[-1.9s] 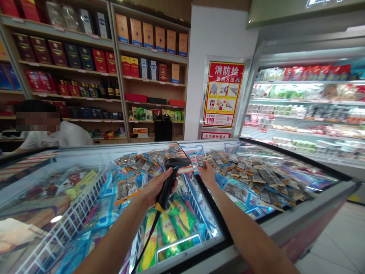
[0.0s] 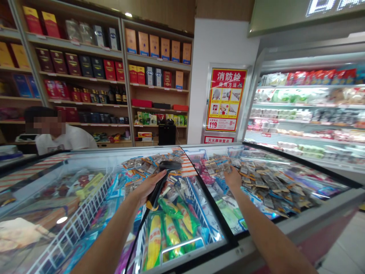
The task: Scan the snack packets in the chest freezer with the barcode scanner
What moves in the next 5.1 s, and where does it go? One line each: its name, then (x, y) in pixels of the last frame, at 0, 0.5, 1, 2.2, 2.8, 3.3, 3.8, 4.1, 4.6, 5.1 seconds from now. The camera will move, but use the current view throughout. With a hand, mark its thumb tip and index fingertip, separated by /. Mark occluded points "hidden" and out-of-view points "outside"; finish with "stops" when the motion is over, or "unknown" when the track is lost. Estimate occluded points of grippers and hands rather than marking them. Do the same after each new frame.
black and yellow barcode scanner: (160, 183) (134, 195) (117, 206) (157, 189) (164, 184) (164, 188) (164, 186) (166, 186) (166, 187) (145, 188)
orange-edged snack packet: hidden hidden (160, 188) (201, 178) (199, 180) (203, 167) (200, 167) (200, 167) (203, 169) (227, 164)
left hand: (167, 171)/(167, 181) (145, 181)/(144, 191) (129, 189)/(129, 205) (161, 175)/(164, 184) (168, 172)/(171, 181) (168, 175)/(172, 185) (169, 175)/(173, 183) (171, 175)/(174, 183) (171, 174)/(174, 182) (151, 176)/(154, 182)
right hand: (225, 170)/(229, 165) (228, 174)/(231, 171) (164, 182)/(170, 178) (205, 171)/(206, 167) (202, 177)/(200, 174) (206, 168)/(207, 167) (203, 170)/(205, 168) (202, 170)/(203, 167) (205, 169)/(207, 167) (230, 168)/(230, 162)

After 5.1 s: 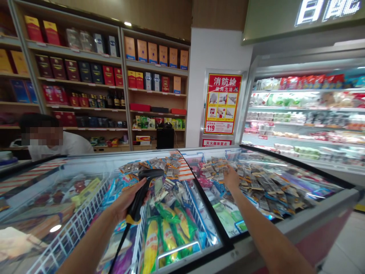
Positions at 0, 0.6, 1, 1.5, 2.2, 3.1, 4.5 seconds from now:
black and yellow barcode scanner: (141, 193) (93, 215) (74, 229) (102, 213) (151, 193) (156, 196) (168, 190)
orange-edged snack packet: (128, 195) (128, 195) (128, 200) (167, 181) (188, 191) (198, 172) (202, 171)
left hand: (147, 181)/(150, 187) (104, 198)/(107, 207) (85, 207)/(88, 218) (111, 195)/(115, 204) (155, 178)/(159, 187) (160, 182)/(166, 190) (176, 181)/(177, 189)
right hand: (226, 171)/(227, 165) (192, 176)/(192, 173) (136, 193)/(145, 196) (176, 174)/(174, 174) (185, 192)/(194, 193) (197, 174)/(199, 169) (202, 173)/(204, 168)

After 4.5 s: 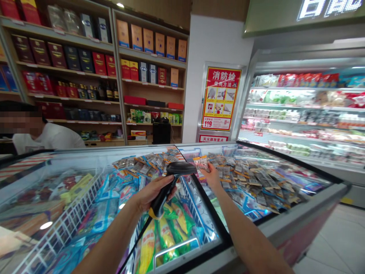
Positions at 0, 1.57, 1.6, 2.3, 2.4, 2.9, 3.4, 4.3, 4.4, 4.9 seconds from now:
black and yellow barcode scanner: (166, 187) (149, 187) (149, 187) (134, 186) (132, 186) (134, 188) (144, 188) (157, 187) (158, 187) (161, 188)
orange-edged snack packet: hidden hidden hidden hidden hidden (175, 175) (187, 171) (194, 166) stops
left hand: (175, 177)/(176, 186) (157, 176)/(158, 186) (157, 176)/(158, 186) (148, 173)/(145, 183) (145, 173)/(142, 184) (148, 174)/(146, 185) (154, 174)/(156, 185) (165, 173)/(168, 183) (165, 173)/(167, 183) (168, 174)/(171, 183)
right hand: (201, 169)/(202, 164) (213, 176)/(215, 168) (213, 177)/(215, 169) (203, 168)/(203, 165) (189, 171)/(189, 169) (179, 177)/(179, 179) (187, 173)/(189, 171) (195, 169)/(195, 165) stops

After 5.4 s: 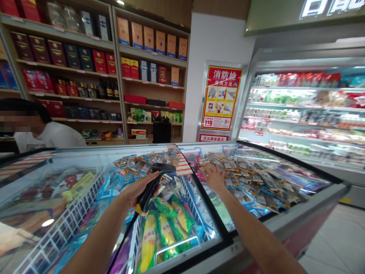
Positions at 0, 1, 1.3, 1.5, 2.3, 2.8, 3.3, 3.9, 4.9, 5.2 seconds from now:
black and yellow barcode scanner: (150, 187) (138, 185) (137, 186) (140, 186) (157, 187) (158, 185) (161, 185) (151, 187) (142, 183) (145, 185)
orange-edged snack packet: hidden hidden (175, 167) (183, 173) (196, 163) (194, 164) (193, 165) (222, 163) hidden hidden
left hand: (159, 173)/(160, 182) (150, 171)/(149, 181) (150, 171)/(148, 181) (153, 171)/(150, 183) (164, 172)/(167, 183) (165, 172)/(168, 181) (167, 172)/(170, 181) (159, 172)/(161, 182) (152, 169)/(153, 178) (155, 171)/(156, 181)

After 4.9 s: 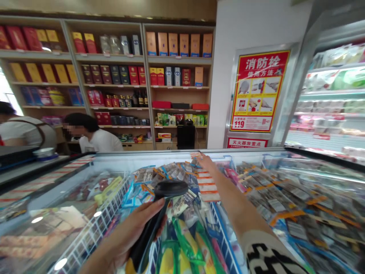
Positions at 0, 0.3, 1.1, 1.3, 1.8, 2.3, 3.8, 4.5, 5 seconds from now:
black and yellow barcode scanner: (153, 222) (158, 224) (161, 226) (160, 225) (166, 233) (177, 244) (173, 233) (156, 225) (160, 230)
blue-edged snack packet: hidden (184, 166) (205, 220) (202, 222) (226, 243) (245, 196) (325, 212) hidden hidden
left hand: (167, 199)/(169, 212) (173, 201)/(173, 216) (173, 202)/(176, 217) (174, 203)/(177, 219) (183, 210)/(183, 226) (193, 219)/(196, 236) (186, 210)/(188, 225) (172, 203)/(171, 219) (178, 207)/(178, 225)

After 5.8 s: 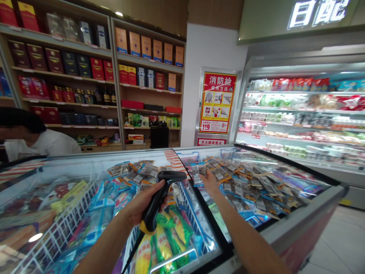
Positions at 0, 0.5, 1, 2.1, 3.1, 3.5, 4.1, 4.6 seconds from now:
black and yellow barcode scanner: (158, 199) (162, 200) (165, 198) (166, 199) (164, 203) (162, 202) (160, 200) (136, 205)
blue-edged snack packet: (198, 174) (197, 176) (196, 175) (197, 175) (204, 172) (204, 173) (207, 171) (226, 173)
left hand: (165, 182)/(171, 192) (169, 183)/(173, 193) (170, 183)/(175, 191) (172, 184)/(176, 191) (170, 185)/(178, 195) (169, 183)/(176, 193) (166, 183)/(175, 193) (144, 188)/(148, 198)
right hand: (200, 175)/(198, 171) (199, 175)/(198, 173) (198, 175)/(197, 174) (198, 175)/(197, 171) (205, 174)/(205, 171) (205, 174)/(205, 171) (208, 174)/(209, 170) (223, 180)/(226, 171)

